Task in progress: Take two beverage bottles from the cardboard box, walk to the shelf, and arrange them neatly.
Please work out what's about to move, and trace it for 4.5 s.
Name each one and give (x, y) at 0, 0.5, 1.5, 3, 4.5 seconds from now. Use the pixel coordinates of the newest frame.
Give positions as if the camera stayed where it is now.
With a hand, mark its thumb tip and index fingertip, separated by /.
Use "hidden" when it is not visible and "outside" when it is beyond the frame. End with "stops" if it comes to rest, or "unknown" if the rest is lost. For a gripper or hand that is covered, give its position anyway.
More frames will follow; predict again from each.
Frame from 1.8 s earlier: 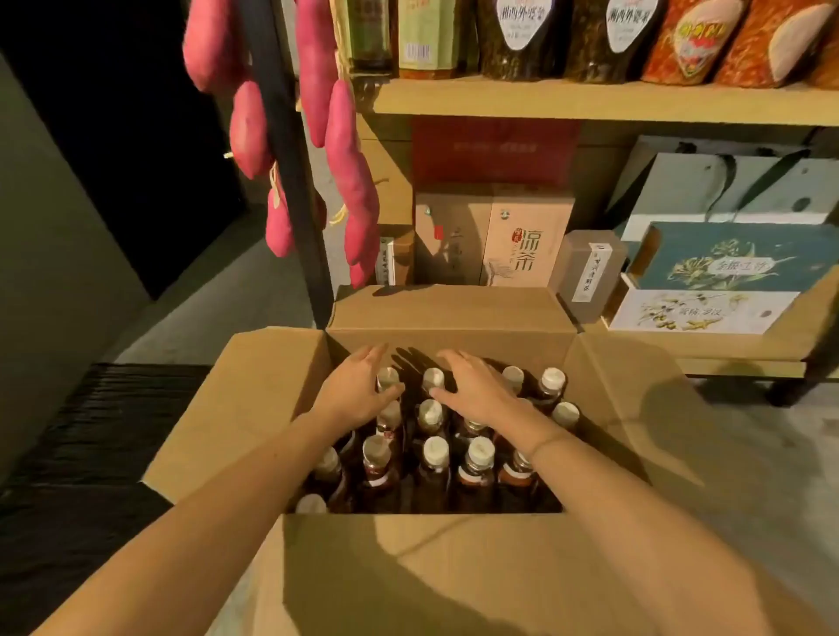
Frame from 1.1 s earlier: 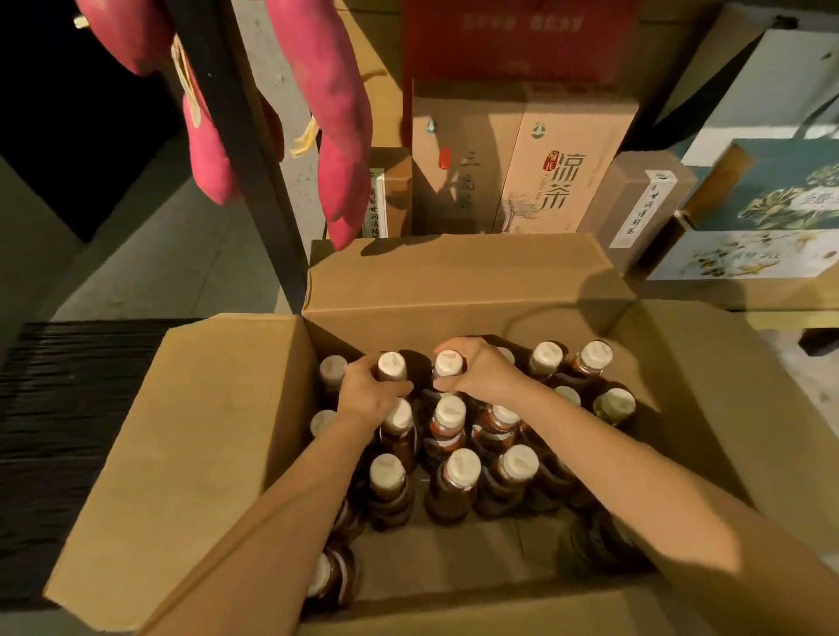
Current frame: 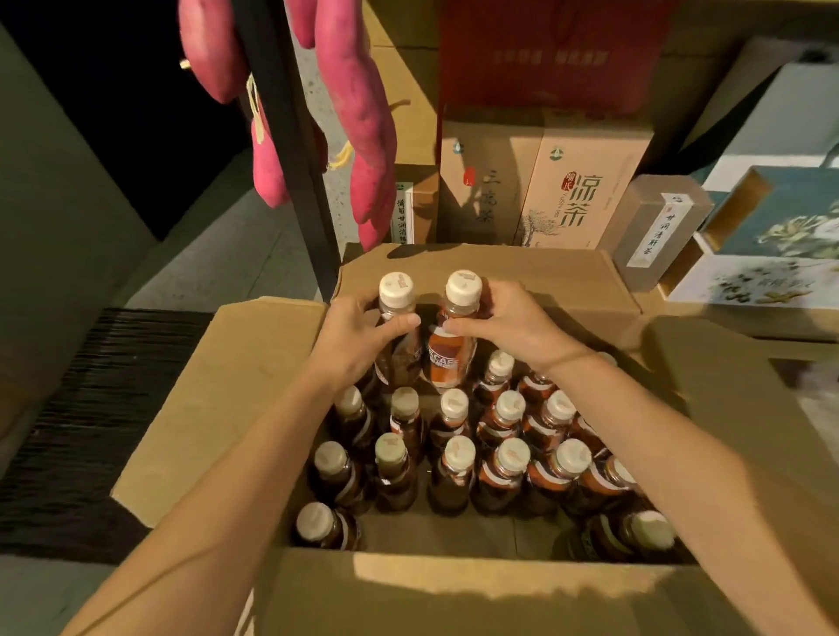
Nescafe coffee bottle with white cap: (397, 330) (82, 196) hidden hidden outside
Nescafe coffee bottle with white cap: (454, 330) (242, 153) hidden hidden outside
left hand: (416, 315)/(403, 285) (1, 54)/(42, 52) unknown
right hand: (439, 324)/(442, 289) (160, 60)/(158, 34) unknown

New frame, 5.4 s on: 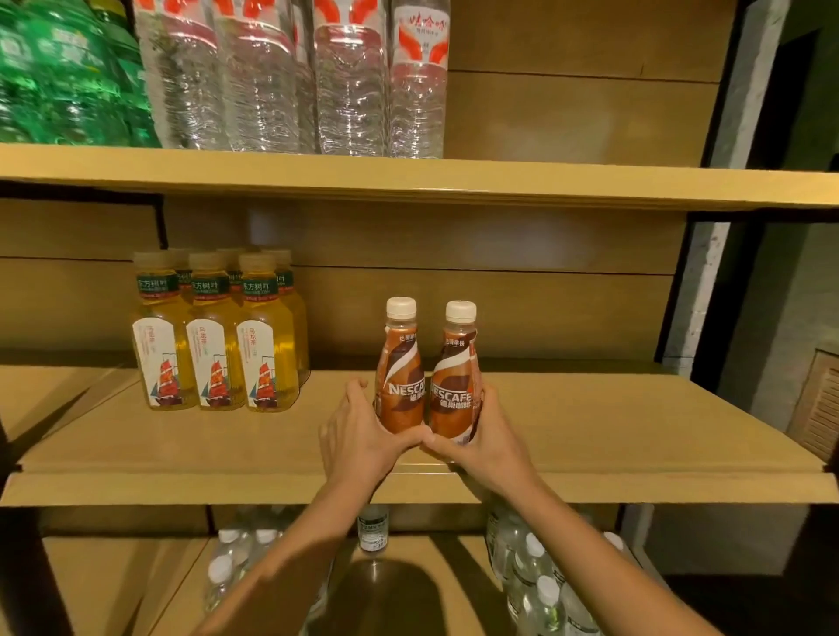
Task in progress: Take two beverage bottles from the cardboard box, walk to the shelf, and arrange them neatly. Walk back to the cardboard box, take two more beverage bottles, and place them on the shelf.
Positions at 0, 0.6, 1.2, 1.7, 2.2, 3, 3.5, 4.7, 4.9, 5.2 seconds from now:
Nescafe coffee bottle with white cap: (400, 370) (400, 376) (386, 349) (384, 340) (386, 352) hidden hidden hidden hidden hidden
Nescafe coffee bottle with white cap: (455, 375) (453, 376) (428, 347) (424, 339) (430, 354) hidden hidden hidden hidden hidden
left hand: (436, 431)/(368, 386) (416, 431)/(388, 398) (400, 397)/(368, 376) (396, 389)/(362, 370) (613, 449)/(559, 387) unknown
right hand: (415, 437)/(459, 384) (429, 425)/(460, 394) (415, 393)/(437, 389) (416, 387)/(450, 368) (623, 468)/(654, 433) unknown

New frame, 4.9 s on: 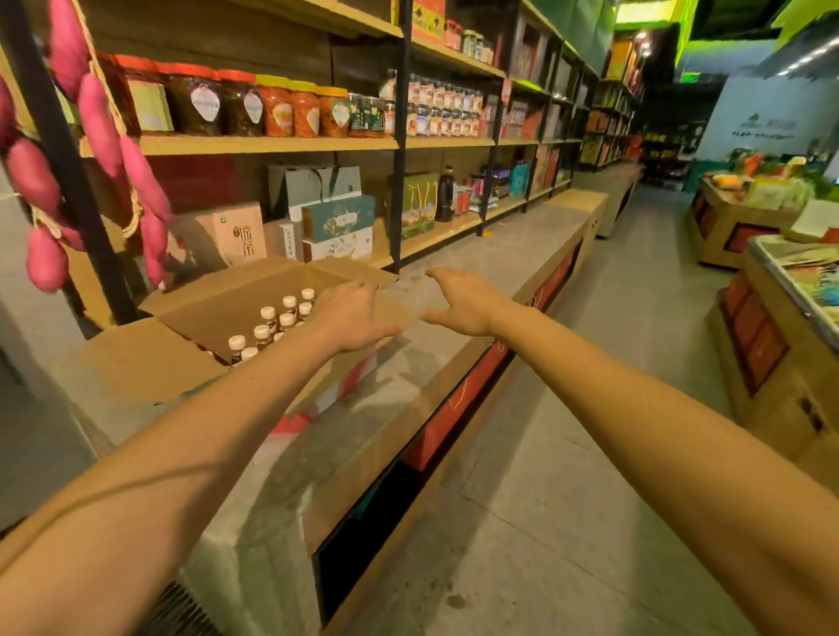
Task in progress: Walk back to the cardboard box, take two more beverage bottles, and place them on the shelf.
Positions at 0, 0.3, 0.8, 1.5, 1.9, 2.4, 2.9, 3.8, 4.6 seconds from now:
Nescafe coffee bottle with white cap: hidden hidden (286, 299) (269, 324) (269, 335) (269, 333) (247, 253) (129, 267) hidden
Nescafe coffee bottle with white cap: hidden hidden (302, 288) (291, 314) (289, 324) (287, 323) (269, 247) (179, 208) hidden
left hand: (401, 320)/(375, 280) (348, 268)/(323, 244) (289, 272)/(262, 260) (279, 312)/(264, 309) (282, 326)/(275, 324) (281, 327)/(275, 324) (246, 239)/(243, 235) (125, 171)/(82, 193) unknown
right hand: (414, 308)/(423, 268) (352, 268)/(354, 243) (304, 274)/(296, 260) (285, 310)/(279, 305) (287, 323)/(277, 318) (286, 323)/(278, 318) (259, 238)/(254, 234) (162, 149)/(162, 170) unknown

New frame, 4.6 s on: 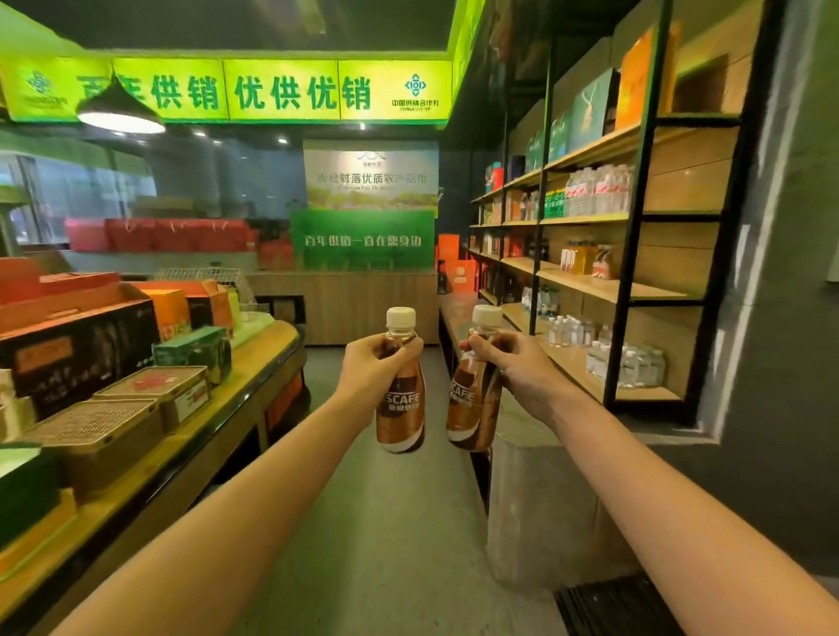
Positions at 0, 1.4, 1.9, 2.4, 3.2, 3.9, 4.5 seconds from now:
Nescafe coffee bottle with white cap: (400, 383) (445, 281) (489, 267) (538, 260) (571, 259) (583, 264) (591, 265)
Nescafe coffee bottle with white cap: (475, 380) (468, 284) (505, 268) (544, 262) (573, 258) (576, 259) (587, 261)
left hand: (421, 336)/(414, 337) (451, 267)/(451, 266) (493, 256)/(494, 255) (542, 251)/(545, 251) (578, 253)/(584, 252) (577, 275)/(583, 281) (586, 276)/(595, 276)
right hand: (463, 336)/(461, 342) (463, 267)/(465, 269) (499, 255)/(504, 259) (547, 254)/(549, 255) (584, 253)/(588, 255) (579, 274)/(592, 272) (587, 274)/(606, 276)

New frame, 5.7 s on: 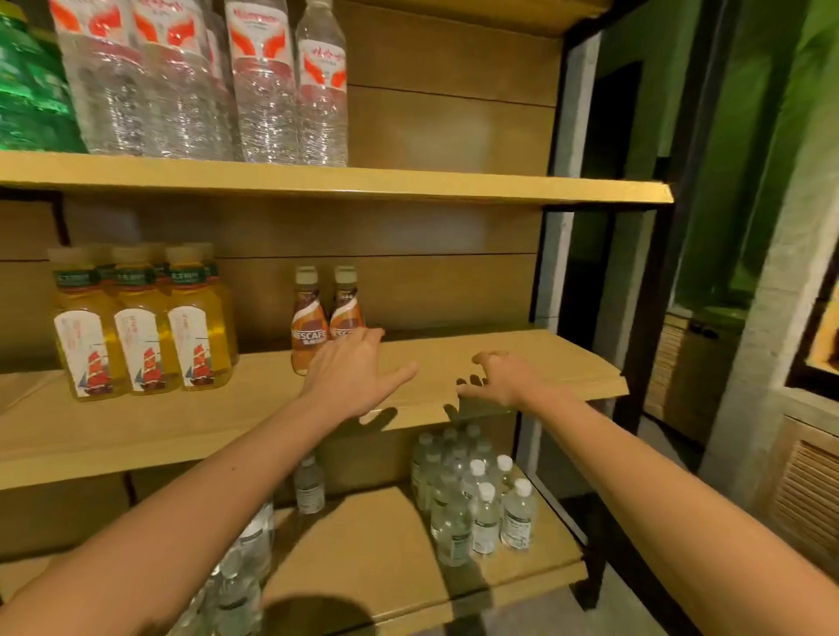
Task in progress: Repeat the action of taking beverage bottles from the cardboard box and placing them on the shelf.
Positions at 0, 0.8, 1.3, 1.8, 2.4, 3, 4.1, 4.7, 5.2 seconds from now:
left hand: (419, 357)/(387, 325) outside unknown
right hand: (453, 383)/(473, 356) outside unknown

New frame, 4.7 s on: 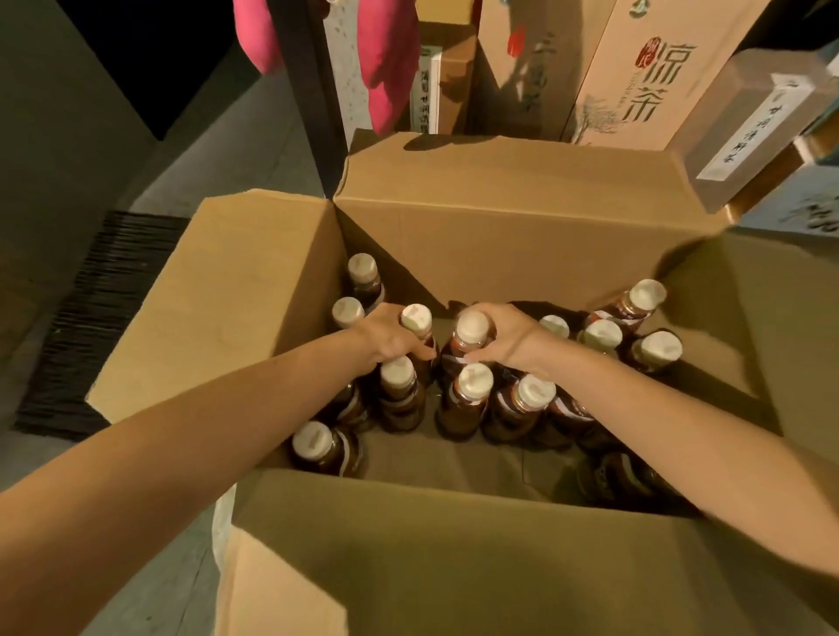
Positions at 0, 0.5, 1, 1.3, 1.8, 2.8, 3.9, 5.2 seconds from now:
Nescafe coffee bottle with white cap: (417, 337) (422, 333) (376, 250) outside hidden hidden hidden outside
Nescafe coffee bottle with white cap: (467, 342) (465, 338) (456, 263) (180, 0) hidden hidden hidden outside
left hand: (429, 354)/(421, 326) (439, 350)/(432, 327) (401, 217)/(387, 201) outside unknown
right hand: (459, 359)/(456, 320) (454, 356)/(457, 332) (430, 228)/(438, 198) outside unknown

